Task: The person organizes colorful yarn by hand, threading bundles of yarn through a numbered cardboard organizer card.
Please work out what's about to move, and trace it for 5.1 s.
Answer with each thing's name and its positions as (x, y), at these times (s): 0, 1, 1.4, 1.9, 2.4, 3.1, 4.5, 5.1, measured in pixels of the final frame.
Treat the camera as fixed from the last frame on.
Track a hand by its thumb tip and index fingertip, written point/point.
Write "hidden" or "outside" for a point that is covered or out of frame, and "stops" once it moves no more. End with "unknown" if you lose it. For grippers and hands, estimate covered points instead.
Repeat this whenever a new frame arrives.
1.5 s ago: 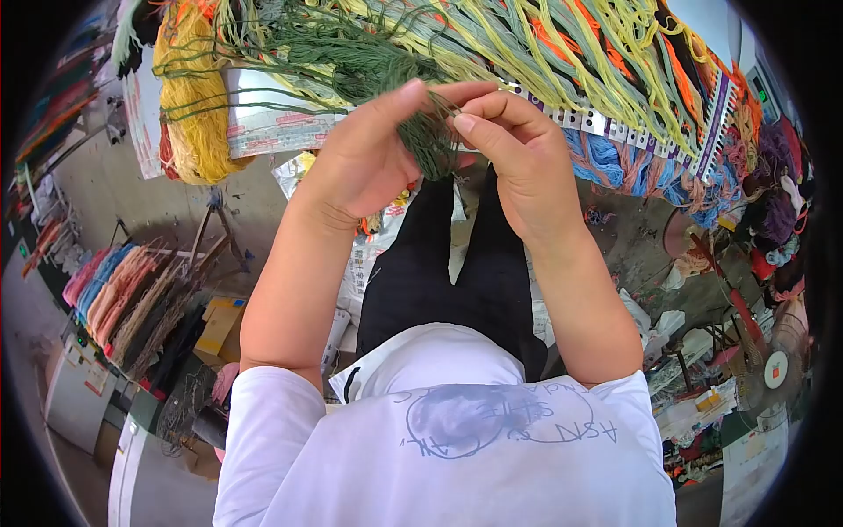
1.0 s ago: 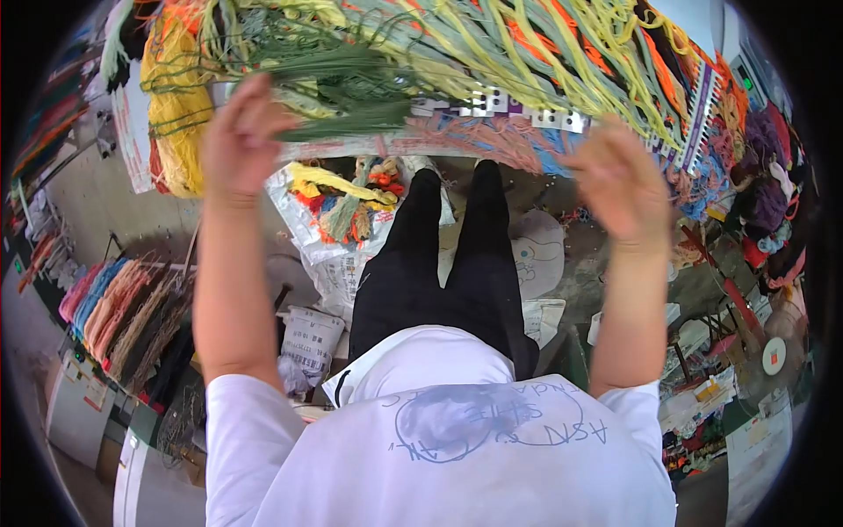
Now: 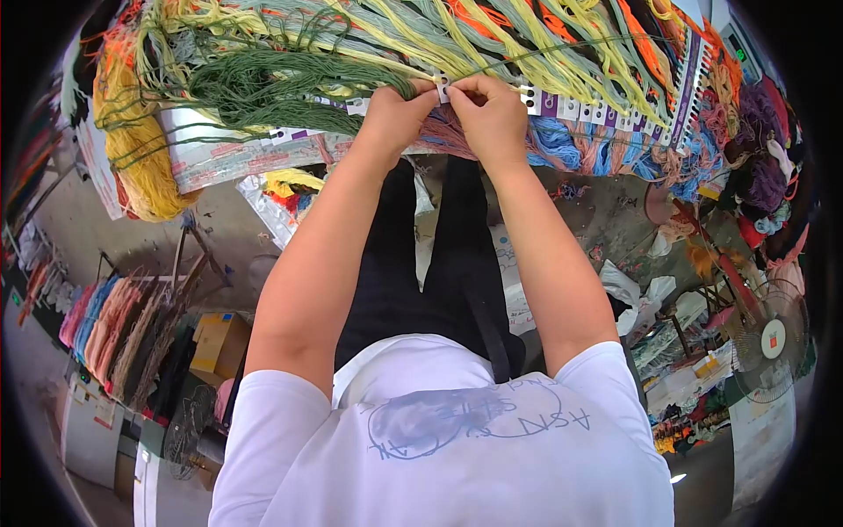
dark green yarn bundle: (290, 86) (277, 86) (204, 96) (332, 95) (418, 84) (420, 106) (342, 56) (347, 68)
left hand: (436, 92)/(436, 89) (396, 80)/(403, 82) (102, 117)/(105, 102) (440, 132)/(540, 100) (513, 124)/(589, 113) (532, 168)/(580, 143) (462, 100)/(460, 99) (483, 105)/(486, 106)
right hand: (455, 92)/(459, 87) (465, 91)/(465, 77) (472, 80)/(473, 73) (480, 202)/(470, 197) (604, 187)/(576, 180) (600, 200)/(569, 191) (623, 128)/(611, 115) (501, 102)/(505, 103)

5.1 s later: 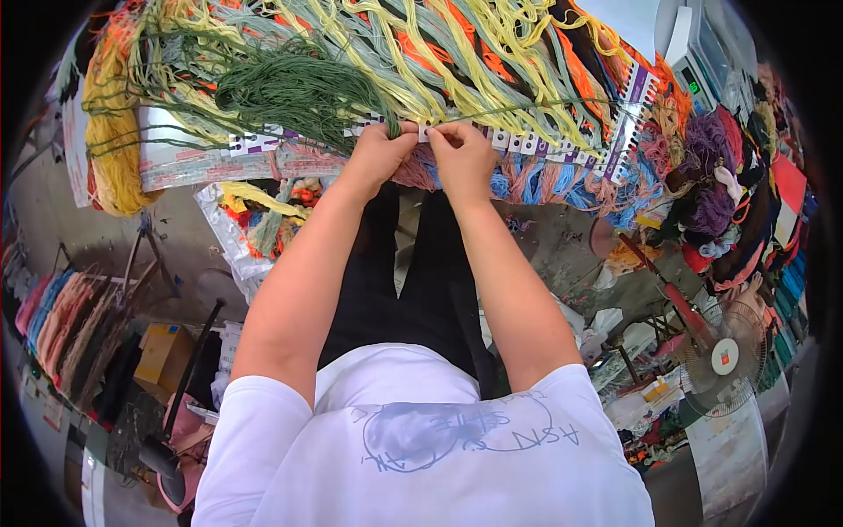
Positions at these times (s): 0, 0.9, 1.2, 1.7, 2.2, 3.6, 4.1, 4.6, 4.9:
dark green yarn bundle: (303, 92) (298, 92) (295, 89) (270, 70) (319, 89) (273, 97) (222, 74) (297, 91) (295, 90)
left hand: (418, 134)/(421, 135) (413, 143)/(438, 134) (379, 112)/(385, 116) (232, 31)/(241, 21) (361, 98)/(430, 101) (157, 100)/(152, 122) (153, 68)/(156, 80) (430, 135)/(435, 130) (439, 134)/(441, 137)
right hand: (434, 132)/(439, 133) (462, 138)/(463, 127) (459, 131)/(458, 121) (450, 123)/(454, 118) (405, 137)/(395, 139) (657, 199)/(648, 207) (716, 241)/(713, 225) (453, 133)/(457, 136) (454, 144)/(453, 137)

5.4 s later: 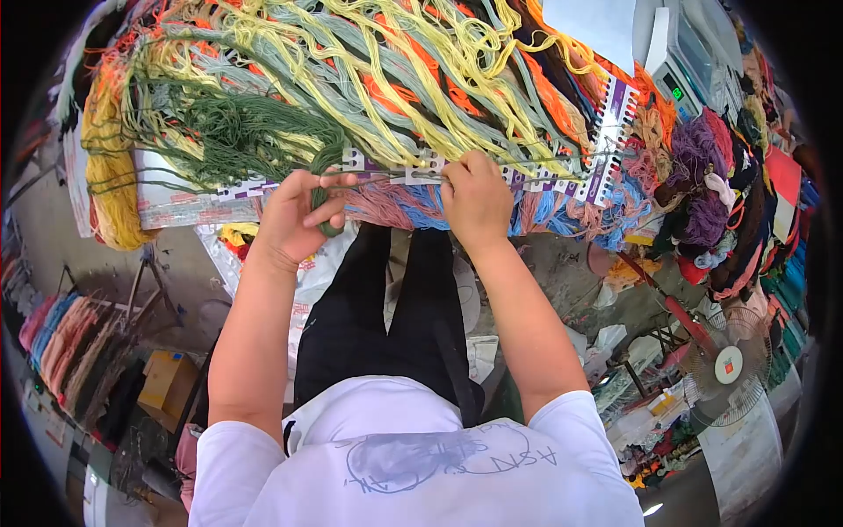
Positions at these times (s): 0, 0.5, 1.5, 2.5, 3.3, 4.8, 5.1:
dark green yarn bundle: (257, 134) (260, 135) (259, 147) (242, 147) (191, 152) (296, 135) (287, 129)
left hand: (324, 174)/(335, 174) (361, 161)/(368, 164) (321, 168)/(413, 142) (303, 174)/(393, 156) (53, 161)/(52, 177) (420, 185)/(436, 174) (371, 160)/(379, 163)
right hand: (450, 180)/(450, 169) (443, 170)/(443, 158) (357, 219)/(361, 215) (355, 208)/(351, 206) (730, 306)/(729, 300) (459, 181)/(460, 171) (461, 171)/(460, 161)

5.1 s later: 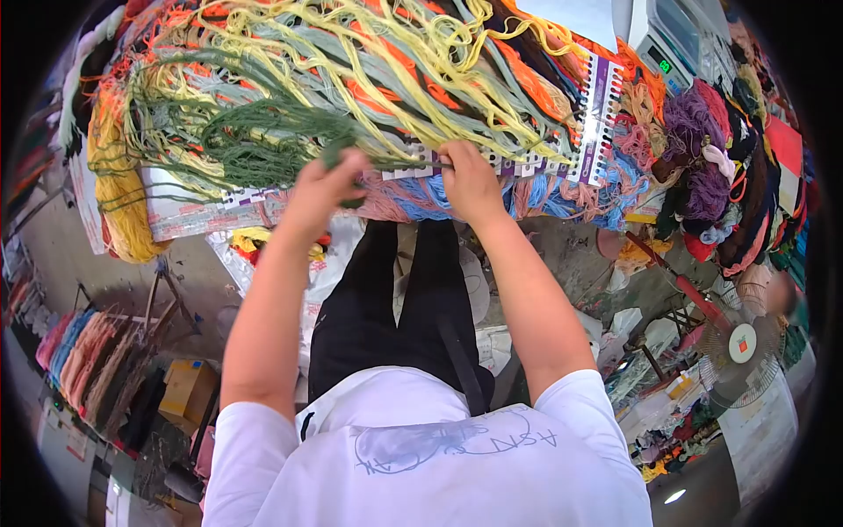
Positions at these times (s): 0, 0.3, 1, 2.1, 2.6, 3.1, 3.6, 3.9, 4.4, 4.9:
dark green yarn bundle: (277, 138) (218, 147) (268, 183) (240, 179) (242, 198) (239, 200) (257, 199) (261, 203) (255, 150) (302, 126)
left hand: (356, 159)/(365, 161) (138, 146)/(144, 129) (327, 199)/(407, 165) (329, 222)/(367, 187) (332, 249)/(357, 183) (323, 260)/(355, 182) (362, 258)/(364, 166) (342, 266)/(370, 169) (97, 174)/(94, 186) (408, 165)/(413, 155)
right hand: (447, 162)/(445, 152) (444, 158)/(446, 150) (360, 232)/(361, 225) (356, 233)/(353, 231) (363, 253)/(365, 229) (371, 258)/(373, 229) (385, 258)/(393, 222) (411, 235)/(402, 208) (712, 254)/(712, 261) (570, 185)/(566, 178)

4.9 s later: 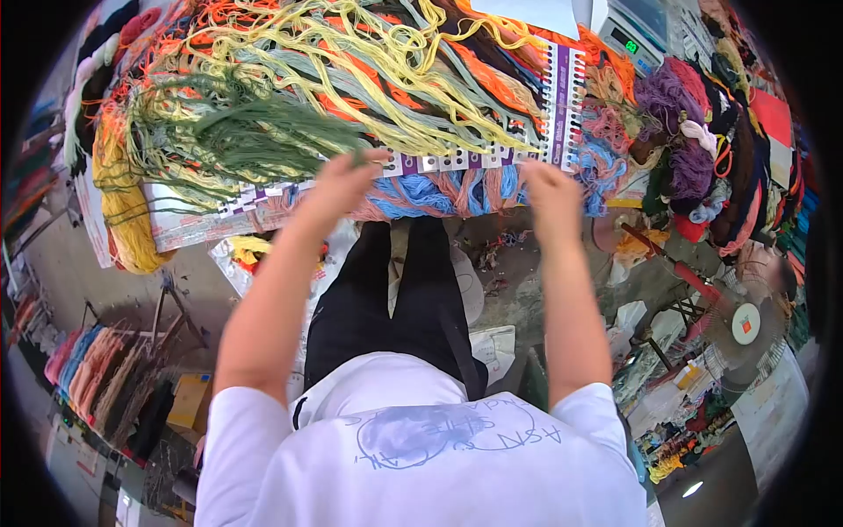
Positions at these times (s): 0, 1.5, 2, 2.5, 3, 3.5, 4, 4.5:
dark green yarn bundle: (277, 138) (303, 127) (234, 133) (230, 153) (220, 176) (209, 192) (232, 146) (252, 143)
left hand: (372, 165)/(378, 156) (433, 161)/(427, 149) (166, 140)/(164, 143) (305, 182)/(366, 163) (279, 194)/(351, 171) (278, 201)/(344, 196) (127, 157)/(122, 177) (168, 131)/(180, 131)
right hand: (531, 170)/(529, 164) (447, 166)/(450, 157) (449, 152)/(452, 148) (334, 213)/(332, 189) (342, 226)/(330, 218) (345, 237)/(319, 222) (666, 201)/(666, 213) (700, 236)/(696, 223)

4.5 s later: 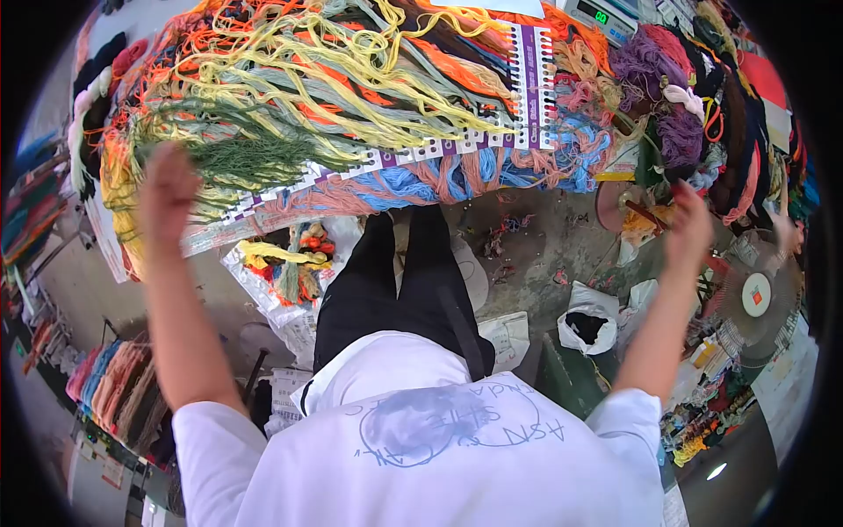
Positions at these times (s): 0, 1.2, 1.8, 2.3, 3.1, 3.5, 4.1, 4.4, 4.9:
dark green yarn bundle: (237, 155) (287, 139) (254, 141) (178, 170) (200, 206) (206, 231) (202, 242) (188, 239) (184, 234)
left hand: (165, 154)/(174, 153) (355, 161)/(364, 157) (275, 166)/(290, 162) (221, 159)/(270, 129) (245, 207)/(338, 170) (259, 224)/(342, 193) (244, 250)/(344, 205) (245, 260)/(346, 215) (231, 252)/(332, 204)
right hand: (691, 201)/(686, 188) (449, 156)/(446, 147) (442, 146)/(442, 137) (361, 171)/(365, 160) (305, 224)/(298, 220) (302, 243)/(296, 226) (312, 279)/(306, 269) (320, 276)/(318, 272) (317, 258)/(312, 256)

